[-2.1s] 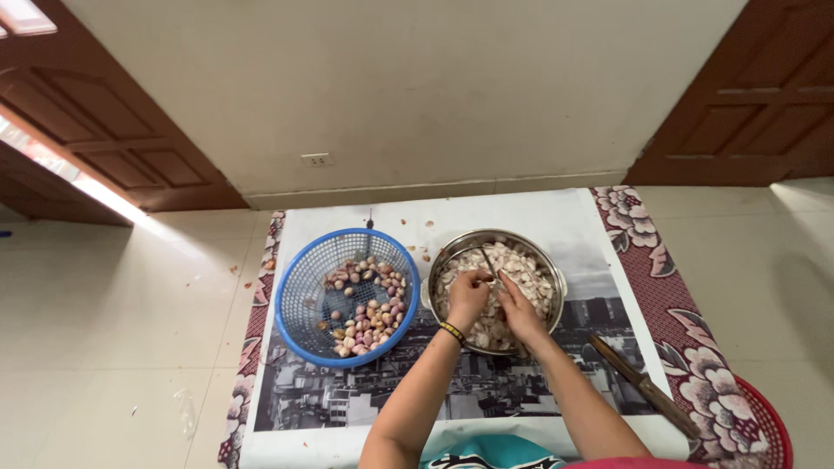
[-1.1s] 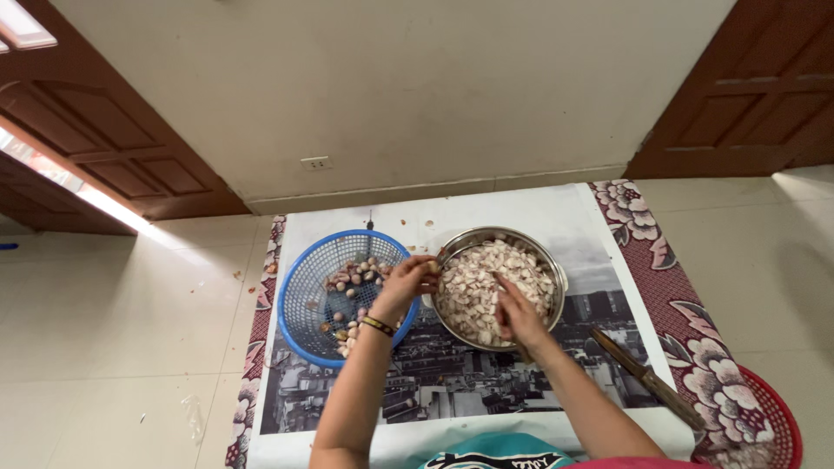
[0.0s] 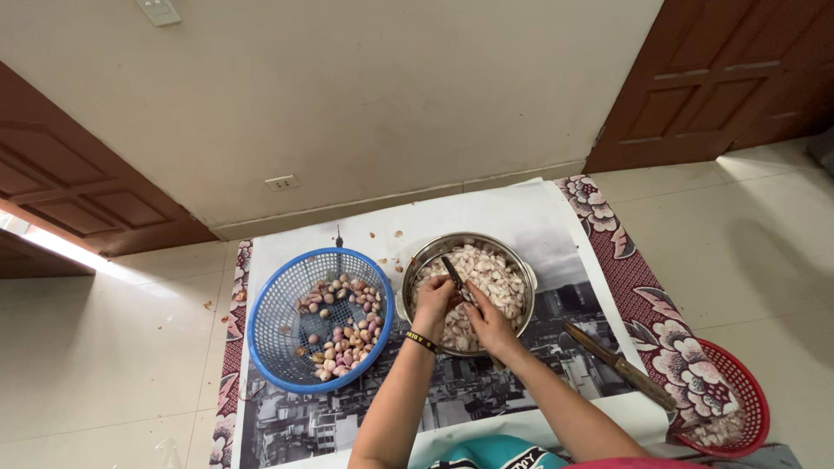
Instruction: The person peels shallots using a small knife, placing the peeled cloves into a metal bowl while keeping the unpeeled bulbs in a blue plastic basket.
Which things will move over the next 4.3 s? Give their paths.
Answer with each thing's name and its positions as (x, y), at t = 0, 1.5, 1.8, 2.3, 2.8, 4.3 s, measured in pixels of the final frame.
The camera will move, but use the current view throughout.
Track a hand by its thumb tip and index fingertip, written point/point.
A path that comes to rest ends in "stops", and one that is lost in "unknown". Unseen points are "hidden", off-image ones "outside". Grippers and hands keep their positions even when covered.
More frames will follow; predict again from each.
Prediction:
small knife: (467, 292) (466, 291) (476, 285) (474, 286) (471, 286) (484, 299)
left hand: (452, 279)/(455, 278) (454, 278)/(458, 277) (463, 286)/(466, 284) (462, 286)/(466, 286) (460, 286)/(463, 285) (311, 297)/(311, 295)
right hand: (464, 303)/(467, 277) (465, 303)/(469, 280) (474, 292)/(476, 284) (471, 291)/(475, 279) (470, 293)/(474, 283) (484, 295)/(479, 288)

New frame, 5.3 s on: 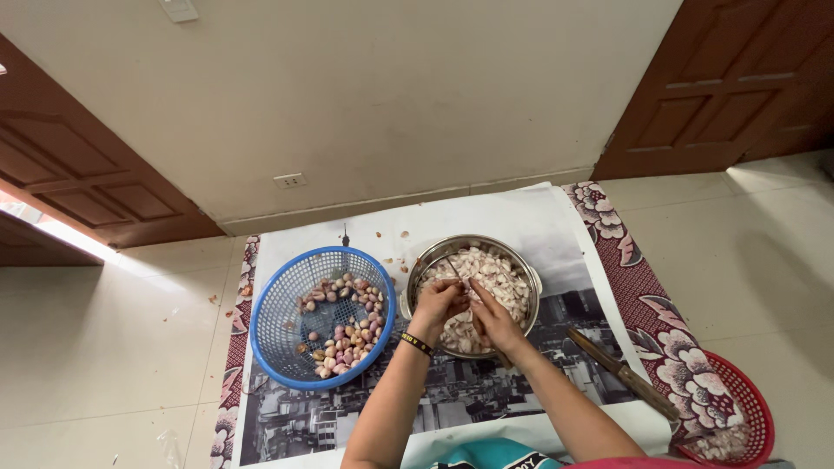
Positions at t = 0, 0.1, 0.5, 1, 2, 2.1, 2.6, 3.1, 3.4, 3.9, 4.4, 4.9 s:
small knife: (472, 300) (469, 295) (475, 294) (470, 298) (467, 298) (469, 294) (475, 293) (470, 296) (471, 293) (470, 294) (489, 300) (481, 302)
left hand: (456, 285)/(460, 283) (455, 285)/(457, 283) (463, 291)/(464, 289) (458, 290)/(461, 288) (456, 290)/(461, 289) (461, 293)/(465, 291) (462, 291)/(467, 289) (458, 292)/(462, 291) (461, 292)/(466, 292) (464, 292)/(468, 295) (366, 272)/(364, 272) (355, 273)/(357, 280)

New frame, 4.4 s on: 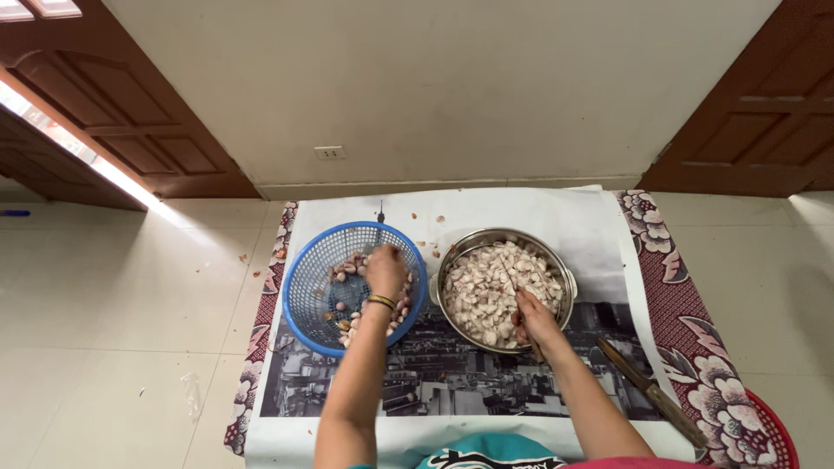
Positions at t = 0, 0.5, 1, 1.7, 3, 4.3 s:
small knife: (519, 300) (511, 301) (500, 294) (500, 296) (510, 291) (503, 294)
pinkish shallot: hidden (384, 261) (486, 275) (486, 284) (501, 287) (496, 287)
left hand: (399, 255)/(396, 255) (386, 254)/(387, 261) (477, 268)/(483, 269) (482, 280)/(485, 274) (497, 285)/(498, 285) (495, 278)/(498, 278)
right hand: (518, 295)/(512, 290) (511, 299)/(507, 289) (502, 297)/(496, 274) (497, 310)/(501, 283) (506, 297)/(512, 285) (500, 300)/(507, 285)

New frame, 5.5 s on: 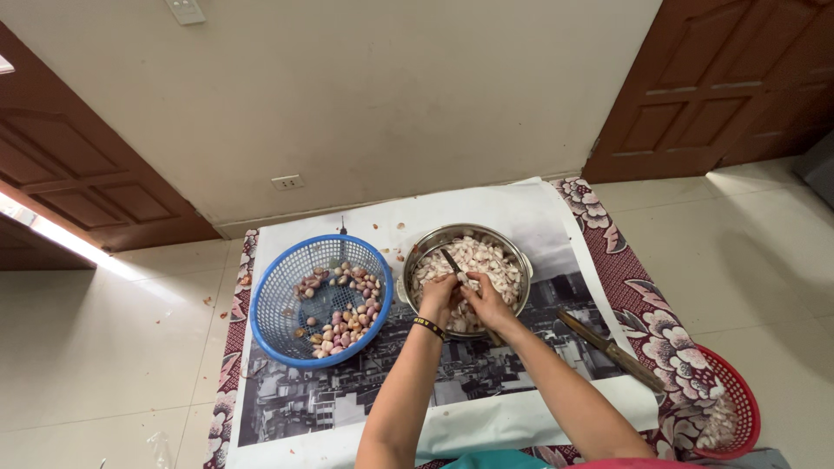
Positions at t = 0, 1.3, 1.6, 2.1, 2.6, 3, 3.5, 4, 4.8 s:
small knife: (465, 283) (464, 285) (469, 285) (481, 286) (487, 286) (470, 297) (464, 283) (474, 275) (473, 281)
pinkish shallot: hidden hidden hidden hidden hidden (409, 266) (454, 276) (465, 274) (465, 277)
left hand: (457, 273)/(460, 273) (454, 274)/(460, 276) (458, 272)/(465, 278) (441, 274)/(441, 266) (308, 310)/(303, 303) (403, 265)/(405, 258) (450, 269)/(454, 265) (457, 274)/(461, 272) (457, 275)/(460, 273)
right hand: (462, 287)/(467, 274) (463, 291)/(468, 278) (468, 286)/(473, 278) (482, 279)/(478, 280) (488, 281)/(483, 290) (465, 288)/(461, 275) (461, 291)/(464, 272) (468, 279)/(472, 266) (467, 280)/(475, 267)

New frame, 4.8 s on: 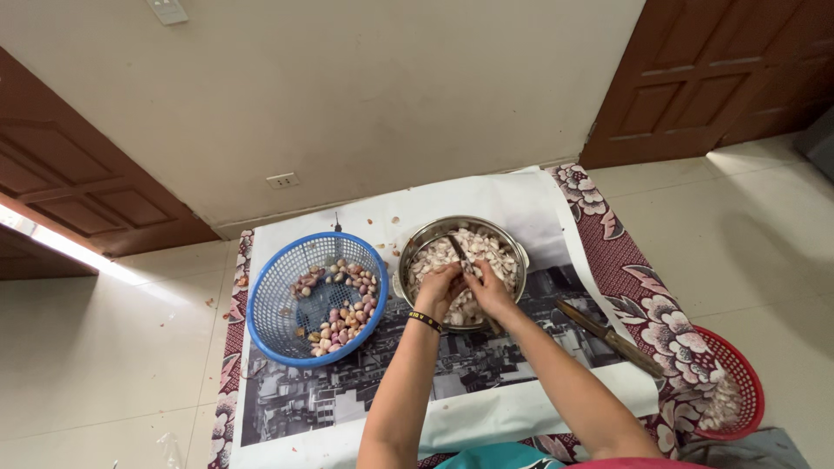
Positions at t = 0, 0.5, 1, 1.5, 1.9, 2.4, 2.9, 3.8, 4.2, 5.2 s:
left hand: (455, 267)/(458, 265) (452, 267)/(456, 263) (450, 265)/(455, 259) (450, 264)/(455, 259) (453, 266)/(455, 264) (451, 263)/(456, 262) (451, 264)/(454, 266) (455, 261)/(462, 259) (357, 258)/(357, 261) (437, 254)/(444, 256)
right hand: (464, 272)/(473, 258) (459, 286)/(467, 269) (454, 281)/(462, 260) (455, 283)/(462, 266) (462, 278)/(471, 267) (460, 283)/(466, 263) (461, 284)/(463, 264) (475, 271)/(470, 271) (484, 274)/(478, 278) (461, 277)/(454, 260)

